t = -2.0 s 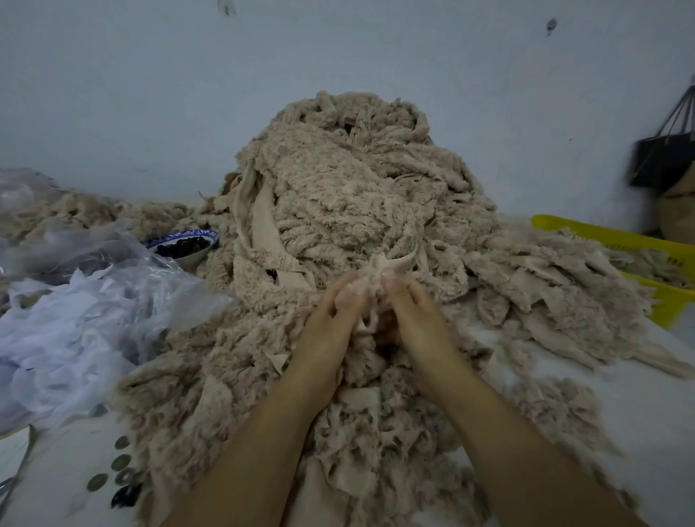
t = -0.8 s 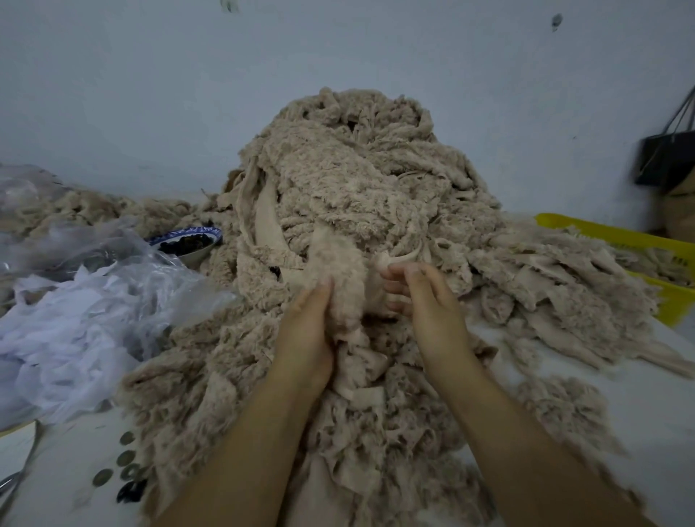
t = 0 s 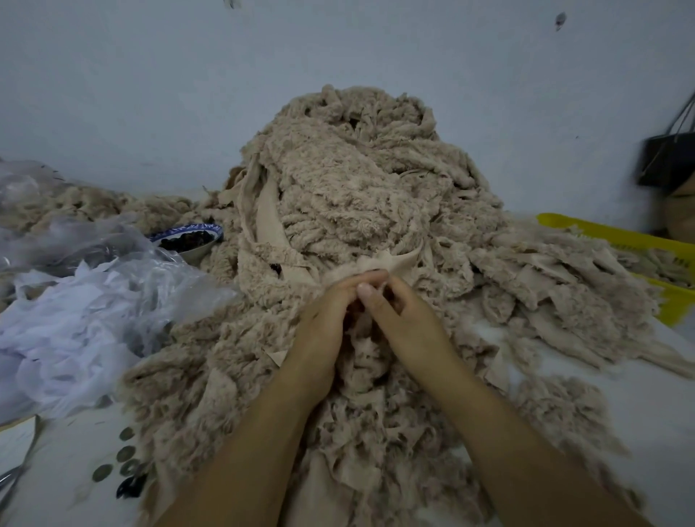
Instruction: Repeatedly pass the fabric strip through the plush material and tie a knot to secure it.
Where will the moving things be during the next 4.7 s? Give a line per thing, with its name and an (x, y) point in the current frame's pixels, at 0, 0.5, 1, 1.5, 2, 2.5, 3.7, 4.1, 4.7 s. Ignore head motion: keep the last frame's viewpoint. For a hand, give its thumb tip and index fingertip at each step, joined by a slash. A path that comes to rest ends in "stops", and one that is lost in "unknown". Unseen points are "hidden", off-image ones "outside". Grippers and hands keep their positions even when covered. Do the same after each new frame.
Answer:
beige plush fabric piece: (364, 315) (377, 313) (363, 321) (405, 298) (389, 304) (348, 298) (347, 296) (345, 286) (357, 274)
left hand: (359, 282)/(384, 270) (358, 289)/(368, 290) (338, 281)/(351, 290) (314, 262)/(335, 270) (369, 286)/(385, 296) (302, 261)/(343, 271) (322, 274)/(349, 279) (314, 268)/(325, 280) (349, 275)/(360, 278)
right hand: (359, 283)/(352, 287) (391, 277)/(362, 290) (364, 282)/(345, 294) (436, 251)/(406, 265) (443, 249)/(396, 262) (365, 283)/(351, 303) (394, 273)/(392, 285) (399, 274)/(385, 280) (350, 291)/(344, 323)

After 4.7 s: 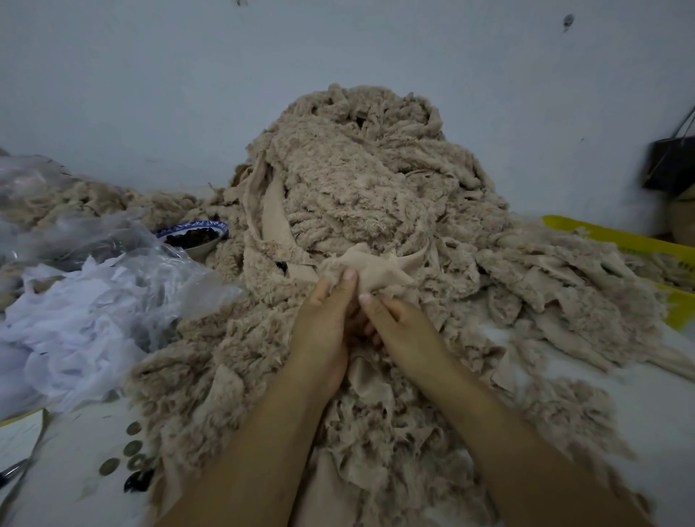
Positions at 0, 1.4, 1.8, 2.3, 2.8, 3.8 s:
beige plush fabric piece: (365, 272) (357, 271) (382, 299) (369, 310) (381, 297) (480, 209)
left hand: (357, 272)/(367, 275) (326, 267)/(323, 258) (376, 309)/(397, 301) (361, 264)/(365, 292) (371, 266)/(360, 249) (334, 271)/(358, 278)
right hand: (358, 288)/(351, 320) (371, 307)/(378, 305) (400, 263)/(365, 282) (371, 300)/(380, 310) (390, 269)/(393, 294) (487, 234)/(452, 227)

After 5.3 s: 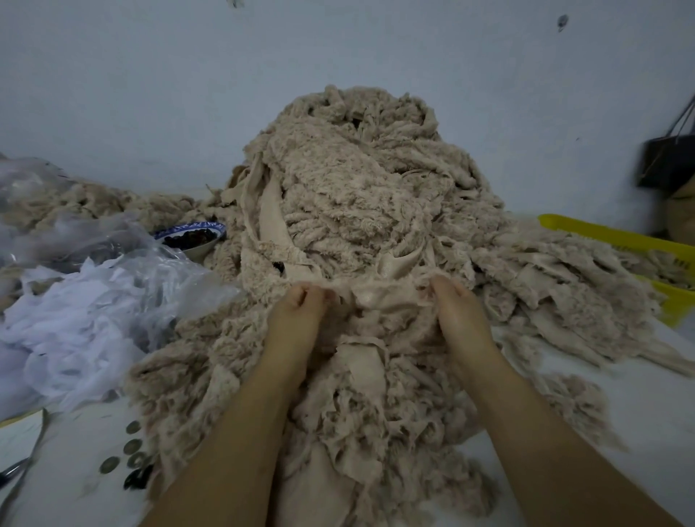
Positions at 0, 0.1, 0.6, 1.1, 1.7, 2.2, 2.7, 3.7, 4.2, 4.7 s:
beige plush fabric piece: (378, 304) (371, 324) (390, 318) (378, 299) (347, 289) (381, 316) (377, 299) (363, 307) (374, 322) (372, 330)
left hand: (319, 283)/(331, 295) (318, 276)/(330, 290) (388, 321)/(383, 331) (334, 275)/(348, 273) (264, 272)/(280, 261) (372, 284)/(379, 294) (348, 278)/(360, 282) (361, 278)/(369, 287) (352, 280)/(350, 281) (368, 280)/(374, 292)
right hand: (427, 275)/(423, 289) (408, 289)/(410, 283) (400, 273)/(394, 288) (415, 259)/(403, 271) (391, 280)/(377, 284) (383, 282)/(374, 294) (394, 275)/(377, 277) (352, 300)/(360, 276) (399, 274)/(405, 309) (392, 268)/(392, 310)

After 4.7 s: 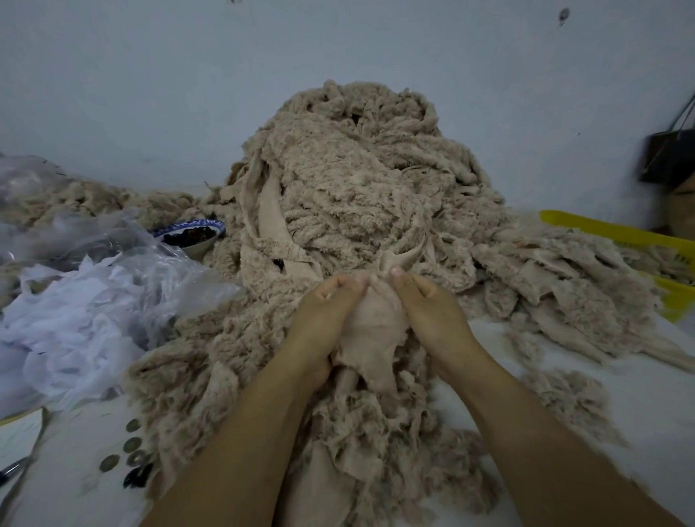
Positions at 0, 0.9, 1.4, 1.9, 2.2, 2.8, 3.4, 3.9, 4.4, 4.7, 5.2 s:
beige plush fabric piece: (371, 326) (346, 306) (311, 289) (350, 289) (439, 243) hidden hidden hidden hidden hidden hidden
long beige plush fabric strip: hidden hidden (391, 274) (391, 274) (391, 275) (391, 276) (393, 279) (404, 276) (387, 282) (396, 281) (369, 312)
left hand: (368, 276)/(373, 288) (307, 261)/(327, 266) (274, 261)/(303, 258) (328, 258)/(355, 259) (338, 264)/(365, 266) (370, 300)/(371, 318) (347, 297)/(360, 297) (367, 278)/(366, 280) (332, 294)/(343, 297) (316, 275)/(348, 269) (351, 297)/(366, 311)
right hand: (392, 264)/(392, 306) (372, 277)/(376, 312) (415, 249)/(400, 282) (325, 315)/(334, 298) (450, 227)/(424, 233) (402, 293)/(401, 302) (387, 326)/(396, 310) (415, 261)/(401, 275) (393, 270)/(376, 282) (410, 301)/(420, 314) (355, 313)/(368, 322)

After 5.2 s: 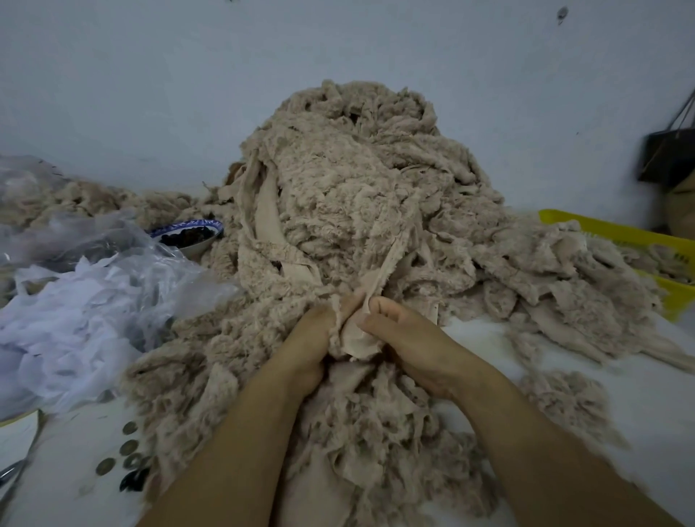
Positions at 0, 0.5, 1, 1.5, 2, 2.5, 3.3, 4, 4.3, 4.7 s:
long beige plush fabric strip: (367, 315) (381, 309) (390, 324) (347, 321) (375, 276) (389, 278) (373, 315) (386, 308) (367, 303) (347, 305)
left hand: (350, 299)/(364, 313) (375, 287)/(373, 308) (377, 286)/(393, 297) (293, 270)/(311, 273) (334, 300)/(340, 267) (385, 296)/(405, 318) (345, 272)/(378, 284) (387, 293)/(400, 289) (329, 267)/(347, 262) (320, 267)/(353, 270)
right hand: (354, 315)/(366, 325) (384, 282)/(355, 301) (390, 271)/(400, 305) (392, 281)/(401, 311) (419, 261)/(413, 271) (413, 265)/(406, 267) (403, 267)/(377, 280) (398, 270)/(383, 279) (451, 262)/(423, 289) (408, 266)/(395, 311)

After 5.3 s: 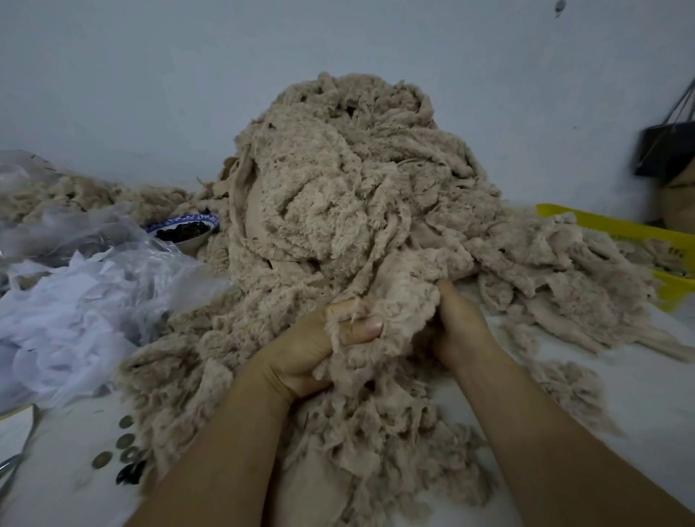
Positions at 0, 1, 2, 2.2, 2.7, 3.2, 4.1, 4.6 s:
long beige plush fabric strip: (396, 302) (394, 299) (379, 297) (392, 302) (369, 305) (354, 298) (416, 275) (422, 274)
left hand: (397, 331)/(400, 321) (408, 314)/(412, 308) (386, 296)/(393, 289) (387, 297)/(395, 291) (304, 251)/(313, 266) (266, 254)/(285, 264) (337, 311)/(348, 272) (358, 295)/(363, 278)
right hand: (422, 277)/(407, 283) (425, 279)/(408, 283) (380, 263)/(380, 296) (423, 252)/(406, 256) (473, 265)/(460, 267) (436, 261)/(426, 268) (444, 260)/(455, 247) (438, 258)/(440, 245)

